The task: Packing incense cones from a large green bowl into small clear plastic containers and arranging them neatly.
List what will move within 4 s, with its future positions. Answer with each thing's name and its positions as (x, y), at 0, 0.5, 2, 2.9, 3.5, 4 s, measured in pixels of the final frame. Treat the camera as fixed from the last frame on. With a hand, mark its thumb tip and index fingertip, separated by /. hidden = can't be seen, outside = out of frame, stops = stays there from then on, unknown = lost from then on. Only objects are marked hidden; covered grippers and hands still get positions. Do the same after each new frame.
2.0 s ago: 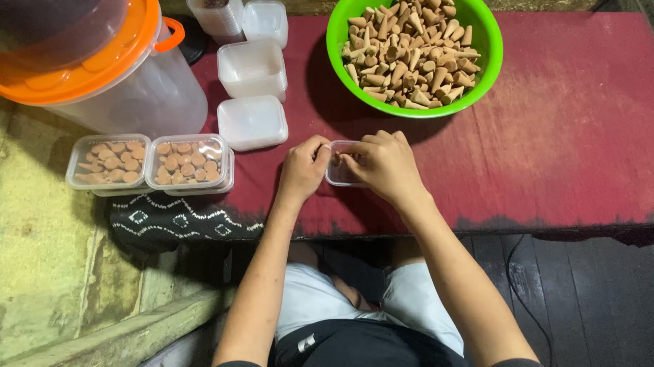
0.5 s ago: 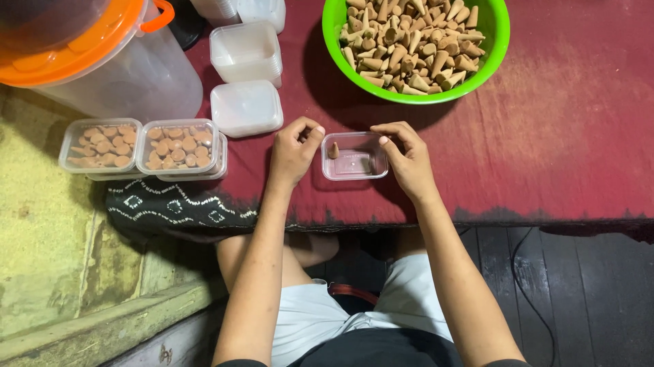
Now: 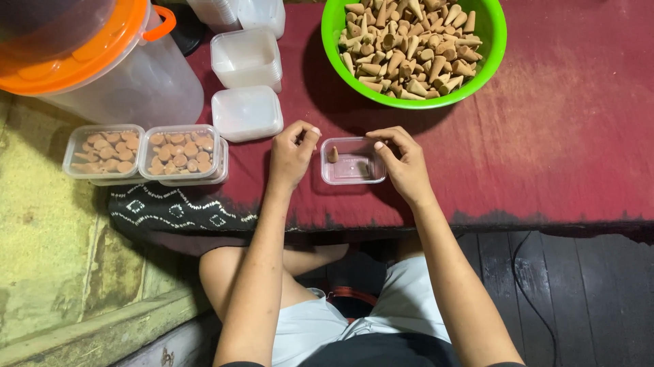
tan incense cone: hidden hidden (377, 68) (346, 141) hidden hidden
left hand: (316, 131)/(320, 137) (315, 130)/(321, 137) (367, 67)/(364, 68) (344, 140)/(345, 136) (330, 151)/(332, 146) (329, 152)/(330, 148)
right hand: (376, 144)/(368, 134) (376, 144)/(368, 134) (388, 76)/(385, 62) (350, 151)/(350, 139) (351, 162)/(350, 152) (352, 158)/(354, 154)

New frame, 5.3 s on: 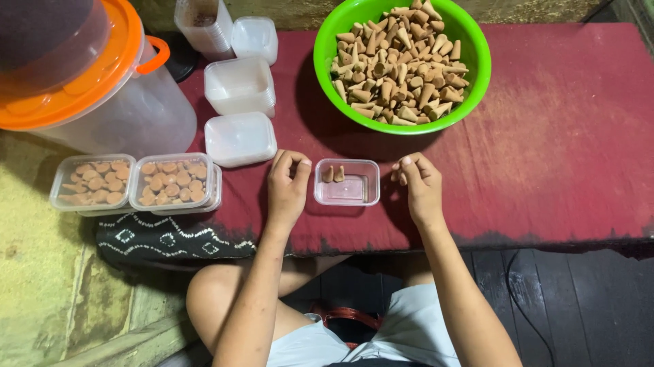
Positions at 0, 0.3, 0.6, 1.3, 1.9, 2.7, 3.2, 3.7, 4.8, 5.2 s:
tan incense cone: hidden hidden hidden hidden hidden hidden (446, 112) (449, 113) (355, 168) (344, 173)
left hand: (305, 162)/(306, 167) (305, 162)/(308, 166) (306, 168)/(311, 167) (309, 164)/(312, 165) (311, 162)/(312, 166) (396, 139)/(392, 140) (444, 111)/(437, 110) (445, 115)/(438, 113) (346, 170)/(347, 164) (331, 171)/(331, 165)
right hand: (405, 159)/(395, 168) (397, 162)/(387, 171) (391, 161)/(382, 169) (390, 162)/(381, 170) (389, 161)/(380, 170) (472, 115)/(460, 106) (457, 113)/(453, 107) (456, 115)/(457, 104) (365, 173)/(359, 165) (359, 176)/(359, 170)

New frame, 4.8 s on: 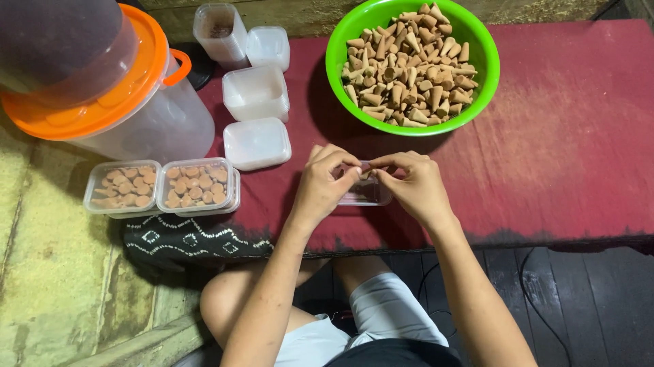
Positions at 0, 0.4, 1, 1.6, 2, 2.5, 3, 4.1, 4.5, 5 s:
tan incense cone: hidden hidden hidden hidden hidden hidden hidden hidden (386, 104) (387, 145)
left hand: (358, 172)/(358, 166) (343, 173)/(343, 166) (342, 169)/(343, 166) (336, 168)/(334, 159) (330, 165)/(327, 154) (320, 165)/(322, 174) (369, 125)/(369, 123) (365, 105)/(364, 109) (378, 107)/(374, 108) (379, 149)/(377, 148)
right hand: (376, 174)/(369, 166) (369, 177)/(369, 171) (369, 176)/(370, 174) (371, 177)/(373, 180) (404, 162)/(401, 154) (438, 162)/(422, 172) (427, 142)/(414, 140) (391, 106)/(398, 105) (394, 106)/(393, 101) (393, 146)/(394, 132)

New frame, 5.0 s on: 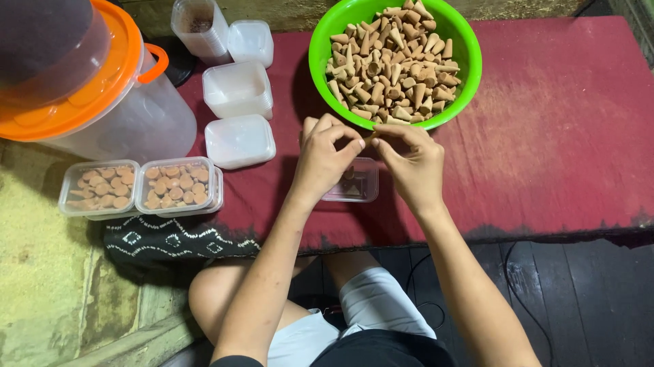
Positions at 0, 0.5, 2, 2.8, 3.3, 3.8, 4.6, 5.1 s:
tan incense cone: (369, 141) (363, 168) (357, 170) stops
left hand: (362, 145)/(359, 144) (340, 161)/(340, 156) (328, 167)/(330, 153) (309, 151)/(316, 163) (322, 85)/(329, 82) (331, 83)/(331, 79) (340, 93)/(343, 91) (358, 91)/(353, 93)
right hand: (374, 142)/(375, 128) (373, 166)/(371, 156) (381, 163)/(376, 145) (392, 160)/(377, 166) (385, 110)/(377, 102) (373, 107)/(369, 99) (374, 108)/(367, 103) (368, 103)/(367, 96)

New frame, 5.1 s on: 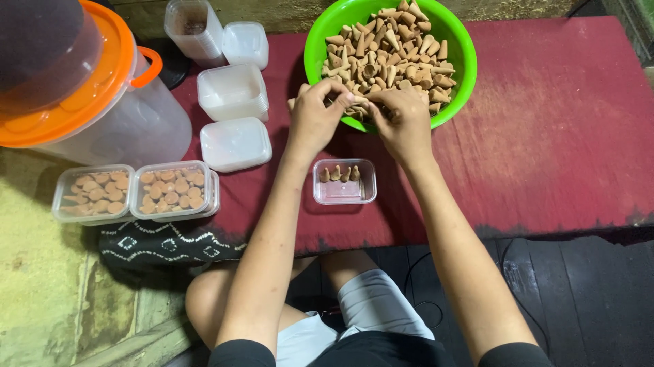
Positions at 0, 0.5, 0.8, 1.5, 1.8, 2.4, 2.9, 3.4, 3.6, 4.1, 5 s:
pale incense cone: (361, 101) (349, 141) (341, 176) (337, 177) (328, 176) (323, 183) stops
left hand: (354, 93)/(349, 96) (344, 145)/(349, 135) (336, 179)/(335, 170) (330, 180)/(330, 178) (318, 174)/(320, 167) (314, 173)/(315, 164) (313, 175)/(313, 166) (321, 179)/(316, 179) (320, 178)/(313, 178) (322, 180)/(318, 181) (331, 173)/(333, 170)
right hand: (364, 105)/(363, 98) (355, 142)/(356, 134) (348, 175)/(344, 168) (343, 178)/(341, 172) (336, 184)/(334, 176) (331, 185)/(329, 179) (337, 178)/(333, 171) (369, 170)/(369, 150) (368, 172)/(365, 158) (368, 172)/(364, 161) (361, 177)/(353, 160)

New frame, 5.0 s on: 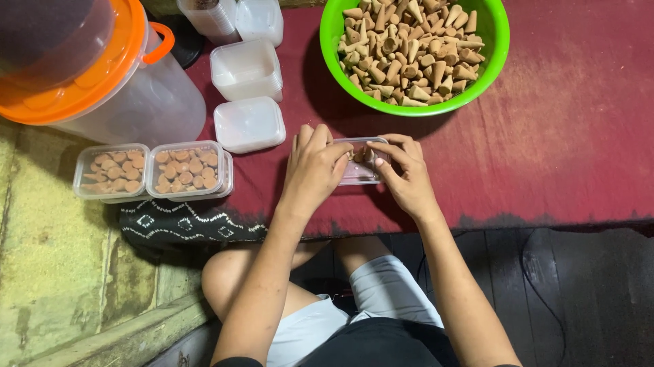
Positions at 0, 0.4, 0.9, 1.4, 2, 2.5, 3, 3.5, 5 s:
left hand: (347, 157)/(348, 154) (344, 154)/(346, 152) (361, 148)/(354, 151) (359, 148)/(354, 148) (352, 148)/(351, 146) (322, 138)/(321, 144) (315, 140)/(314, 150) (356, 101)/(357, 104) (365, 101)/(364, 98)
right hand: (377, 161)/(370, 143) (378, 162)/(370, 144) (377, 163)/(370, 146) (377, 163)/(372, 145) (379, 160)/(373, 145) (393, 149)/(388, 137) (398, 149)/(393, 153) (402, 134)/(397, 125) (384, 119)/(384, 104)

